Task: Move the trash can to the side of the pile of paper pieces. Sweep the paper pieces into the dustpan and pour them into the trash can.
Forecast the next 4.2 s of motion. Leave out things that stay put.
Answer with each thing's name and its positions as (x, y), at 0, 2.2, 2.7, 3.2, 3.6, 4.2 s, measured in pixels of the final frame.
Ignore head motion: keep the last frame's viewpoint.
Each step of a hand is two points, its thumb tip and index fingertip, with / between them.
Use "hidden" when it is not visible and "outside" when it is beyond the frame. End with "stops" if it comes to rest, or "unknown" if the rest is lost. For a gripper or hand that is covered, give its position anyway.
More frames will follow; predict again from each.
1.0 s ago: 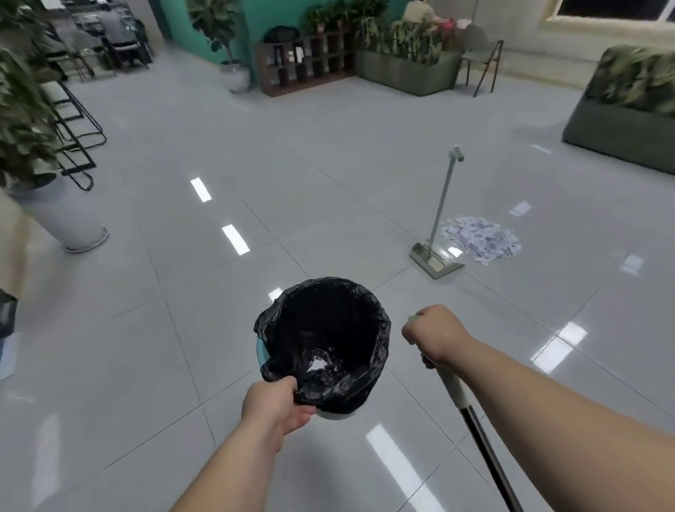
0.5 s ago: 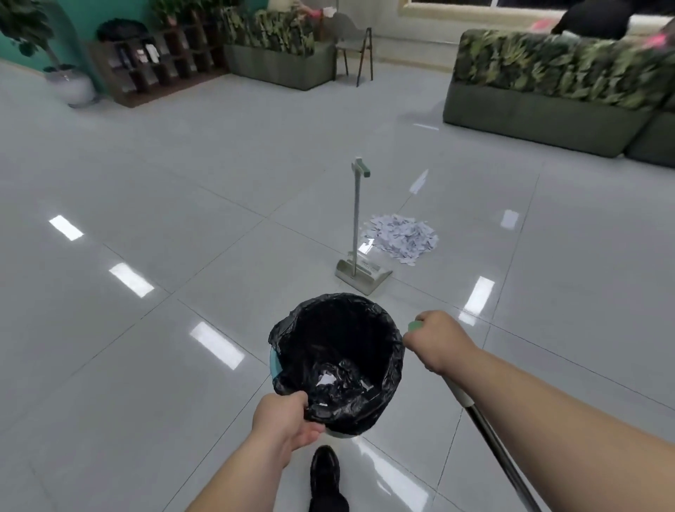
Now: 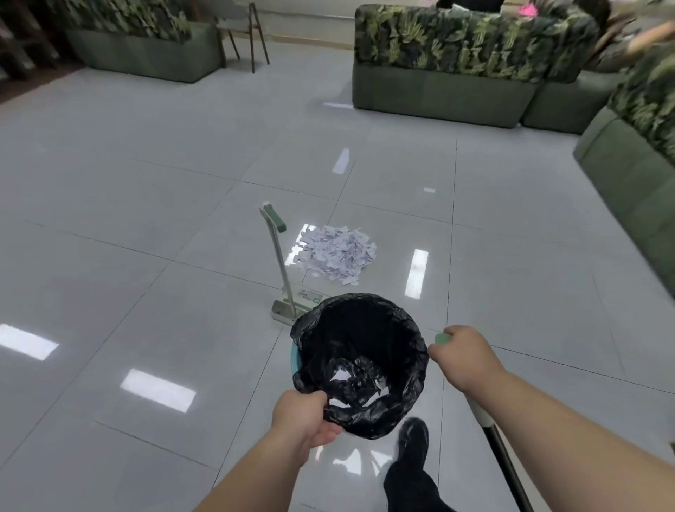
teal trash can with black liner: (359, 363) (397, 183) stops
broom with metal pole and green-tipped grip: (491, 433) (431, 187) (428, 180) (418, 132) (398, 123) (379, 120)
long-handled dustpan: (292, 305) (292, 305) (292, 305) (292, 305) (292, 305) (329, 204)
left hand: (322, 404)/(326, 404) (392, 200)/(393, 199) (394, 194)/(394, 197) (372, 158)/(369, 161) (325, 158)/(314, 163) (298, 211)/(285, 215)
right hand: (438, 353)/(446, 355) (409, 181)/(410, 181) (405, 176)/(407, 173) (392, 128)/(394, 123) (363, 111)/(364, 108) (342, 106)/(345, 105)

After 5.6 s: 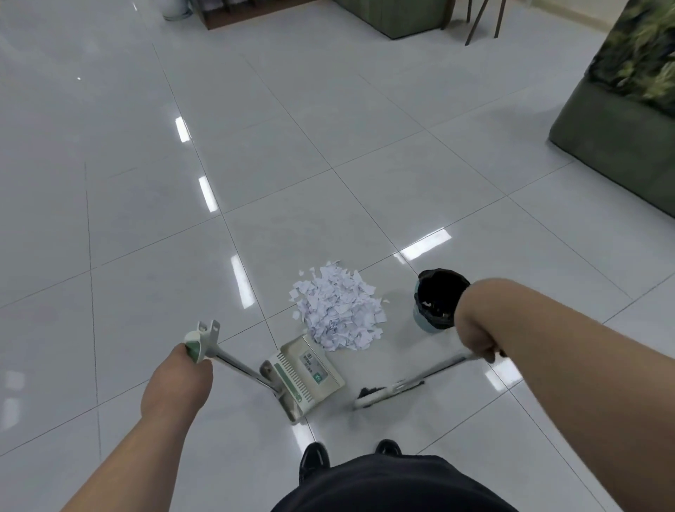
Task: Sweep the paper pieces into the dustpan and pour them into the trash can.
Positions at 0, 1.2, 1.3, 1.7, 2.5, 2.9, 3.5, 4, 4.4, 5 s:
broom with metal pole and green-tipped grip: (427, 375) (330, 346) (317, 346) (326, 330) (287, 349) (342, 320) (287, 346) (314, 310) (303, 315) (315, 333)
long-handled dustpan: (302, 378) (253, 362) (256, 360) (244, 371) (226, 380) (238, 371) (232, 364) (226, 361) (236, 362) (241, 366)
pile of white paper pieces: (337, 307) (263, 304) (253, 305) (235, 312) (211, 319) (232, 313) (220, 301) (217, 309) (225, 307) (216, 310)
left hand: (196, 365)/(195, 365) (204, 353)/(203, 356) (212, 348)/(212, 351) (194, 356)/(194, 358) (187, 365)/(186, 369) (185, 367)/(188, 369) (201, 346)/(202, 348) (195, 354)/(199, 350) (211, 342)/(214, 337) (214, 341)/(215, 338)
right hand: (488, 351)/(498, 351) (361, 377)/(361, 378) (354, 374)/(360, 375) (367, 356)/(375, 354) (332, 367)/(345, 363) (371, 360)/(372, 363) (327, 368)/(339, 367) (344, 345)/(349, 345) (321, 342)/(330, 346) (368, 348)/(379, 346)

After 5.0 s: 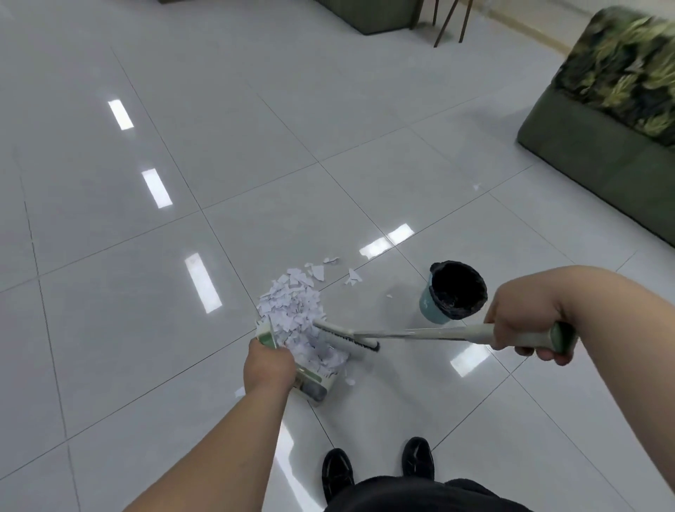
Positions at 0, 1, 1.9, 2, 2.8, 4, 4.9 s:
broom with metal pole and green-tipped grip: (424, 334) (616, 363) outside outside outside outside outside
long-handled dustpan: (313, 377) (472, 310) (654, 287) (647, 287) (626, 282) (610, 256) (646, 265)
pile of white paper pieces: (297, 315) (464, 295) (672, 282) (666, 285) (639, 299) (297, 305) (297, 305)
left hand: (278, 351)/(276, 347) (404, 321)/(406, 310) (606, 315)/(599, 289) (607, 328)/(606, 291) (599, 391)/(610, 349) (576, 375)/(576, 365) (577, 388)/(578, 378)
right hand: (507, 345)/(506, 343) outside outside outside outside outside outside

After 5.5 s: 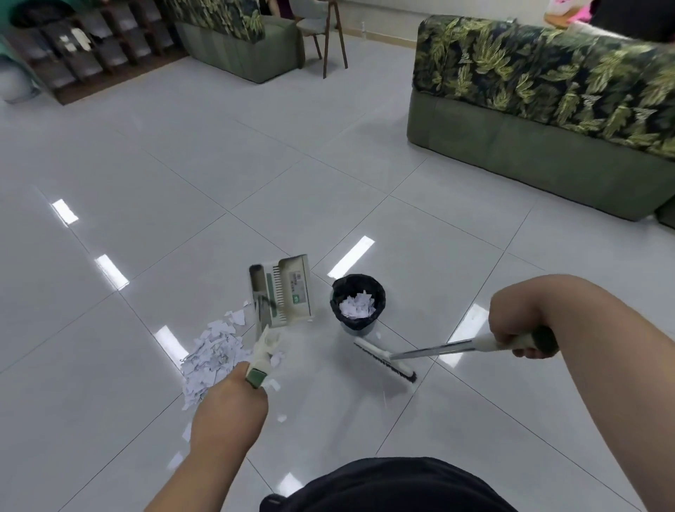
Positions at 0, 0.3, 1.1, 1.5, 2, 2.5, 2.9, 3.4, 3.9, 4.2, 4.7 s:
broom with metal pole and green-tipped grip: (443, 348) (417, 331) (295, 362) (198, 374) (46, 436) (29, 503) (125, 397) (124, 340) (156, 313) (189, 288) (180, 262)
long-handled dustpan: (281, 291) (249, 336) (156, 407) (43, 480) outside outside outside (72, 471) (121, 431) (147, 404) (149, 360)
pile of white paper pieces: (216, 357) (216, 357) (216, 357) (216, 357) (216, 357) (216, 357) (209, 358) (234, 326) (237, 321) (256, 329) (266, 341)
left hand: (243, 391)/(254, 387) (210, 416)/(219, 410) (74, 499)/(84, 495) outside outside outside outside outside outside (25, 493)/(29, 484) (16, 444)/(19, 436)
right hand: (516, 338)/(511, 343) (492, 330)/(491, 336) (321, 365)/(321, 362) (228, 377)/(229, 374) (88, 419)/(103, 419) (70, 468)/(87, 466) (158, 374)/(173, 374) (153, 318)/(162, 319) (176, 305)/(180, 306) (202, 275)/(202, 275) (200, 260)/(203, 267)

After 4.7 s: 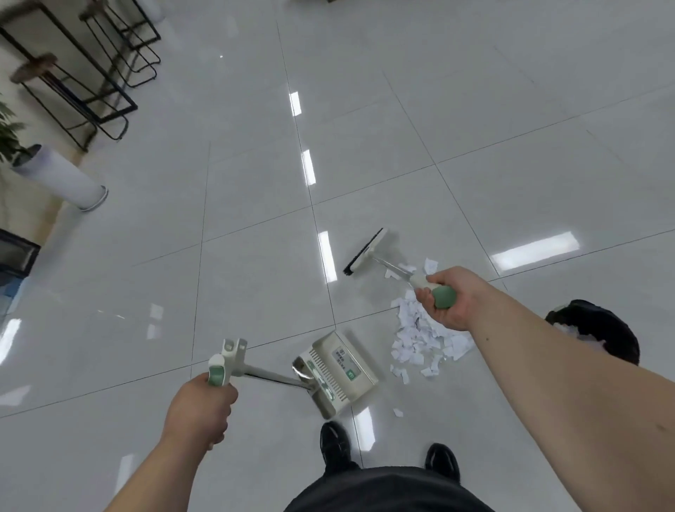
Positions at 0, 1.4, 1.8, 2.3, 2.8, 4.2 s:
broom with metal pole and green-tipped grip: (401, 271) (360, 292) (386, 365) (439, 409) (432, 418) (326, 462)
long-handled dustpan: (333, 374) (261, 338) (269, 368) (310, 407) (297, 410) (261, 370)
pile of white paper pieces: (424, 330) (424, 330) (406, 356) (402, 401) (402, 401) (311, 392)
left hand: (220, 403)/(223, 398) (208, 322)/(208, 320) (217, 341)/(219, 341) (218, 385)/(221, 383) (225, 388)/(229, 387) (231, 341)/(232, 341)
right hand: (426, 284)/(422, 287) (366, 313)/(364, 319) (393, 391)/(389, 395) (457, 474)/(462, 472) (465, 502)/(459, 499) outside

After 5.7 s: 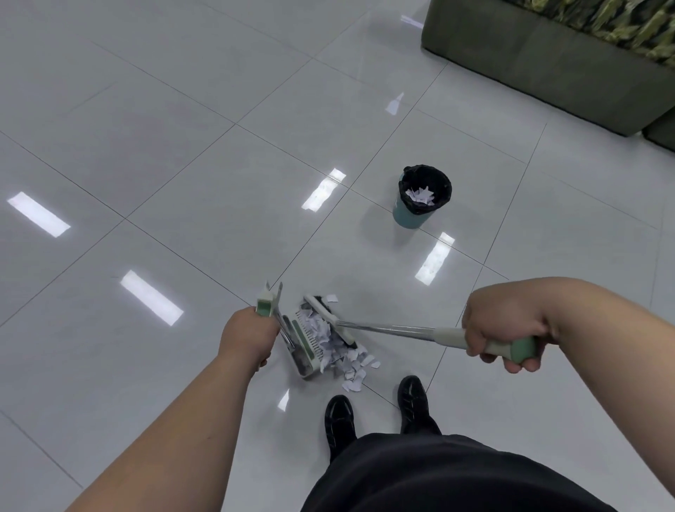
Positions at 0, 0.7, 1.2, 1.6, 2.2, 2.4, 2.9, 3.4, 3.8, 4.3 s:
broom with metal pole and green-tipped grip: (401, 331) (461, 313) (499, 273) (586, 224) (670, 190) (667, 194) (662, 201) (652, 205) stops
long-handled dustpan: (306, 344) (318, 333) (374, 265) (475, 182) (572, 102) (568, 98) (570, 96) (564, 102) (565, 109) (564, 113)
pile of white paper pieces: (331, 344) (330, 321) (361, 260) (429, 194) (513, 131) (514, 129) (524, 142) (521, 148) (523, 152) (520, 157)
left hand: (267, 330)/(267, 330) (265, 346)/(263, 343) (305, 283)/(302, 276) (406, 203)/(409, 194) (523, 126)/(522, 127) (529, 136)/(537, 135) (535, 158)/(538, 156) (534, 179)/(538, 175) (538, 212)/(546, 209) (534, 211)/(538, 214)
right hand: (479, 350)/(484, 354) (539, 330)/(532, 331) (580, 259)/(574, 259) outside/(664, 191) outside outside outside outside outside outside

